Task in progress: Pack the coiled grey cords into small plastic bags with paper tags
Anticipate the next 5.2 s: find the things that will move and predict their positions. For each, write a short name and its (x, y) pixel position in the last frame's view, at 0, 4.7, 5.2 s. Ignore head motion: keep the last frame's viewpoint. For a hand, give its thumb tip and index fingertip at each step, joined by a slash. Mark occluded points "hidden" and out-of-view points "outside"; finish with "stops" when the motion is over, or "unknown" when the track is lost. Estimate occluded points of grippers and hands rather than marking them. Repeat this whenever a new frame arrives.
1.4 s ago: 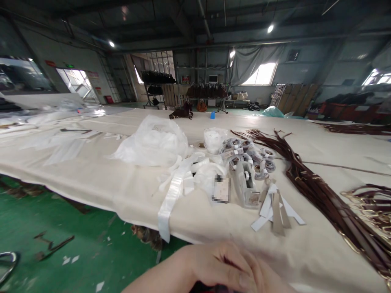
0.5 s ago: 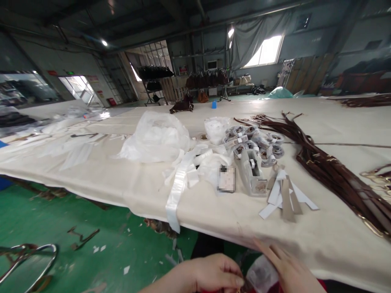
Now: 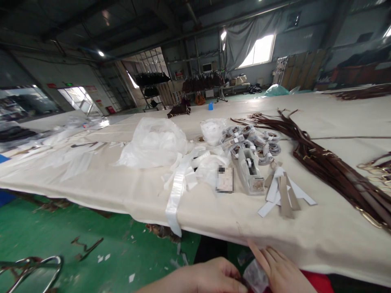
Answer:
coiled cord in clear plastic sleeve: (255, 277) (241, 240) (218, 195)
left hand: outside (236, 219)/(238, 245) (211, 185)/(226, 182)

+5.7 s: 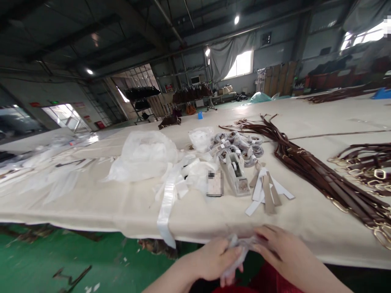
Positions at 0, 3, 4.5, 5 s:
coiled cord in clear plastic sleeve: (235, 254) (244, 265) (247, 288) (247, 287)
left hand: (241, 247)/(244, 273) (242, 258)/(248, 270) (248, 254)/(250, 275) (248, 253)/(251, 271)

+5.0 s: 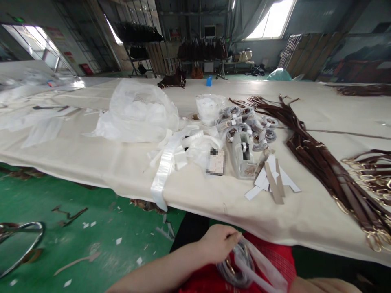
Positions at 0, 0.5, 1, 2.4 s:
coiled cord in clear plastic sleeve: (236, 262) (236, 265) (247, 270) (243, 268)
white paper tag strip: hidden hidden (247, 247) (241, 253)
left hand: (243, 235)/(240, 248) (242, 237)/(243, 248) (250, 254)/(234, 262) (243, 265)/(242, 248)

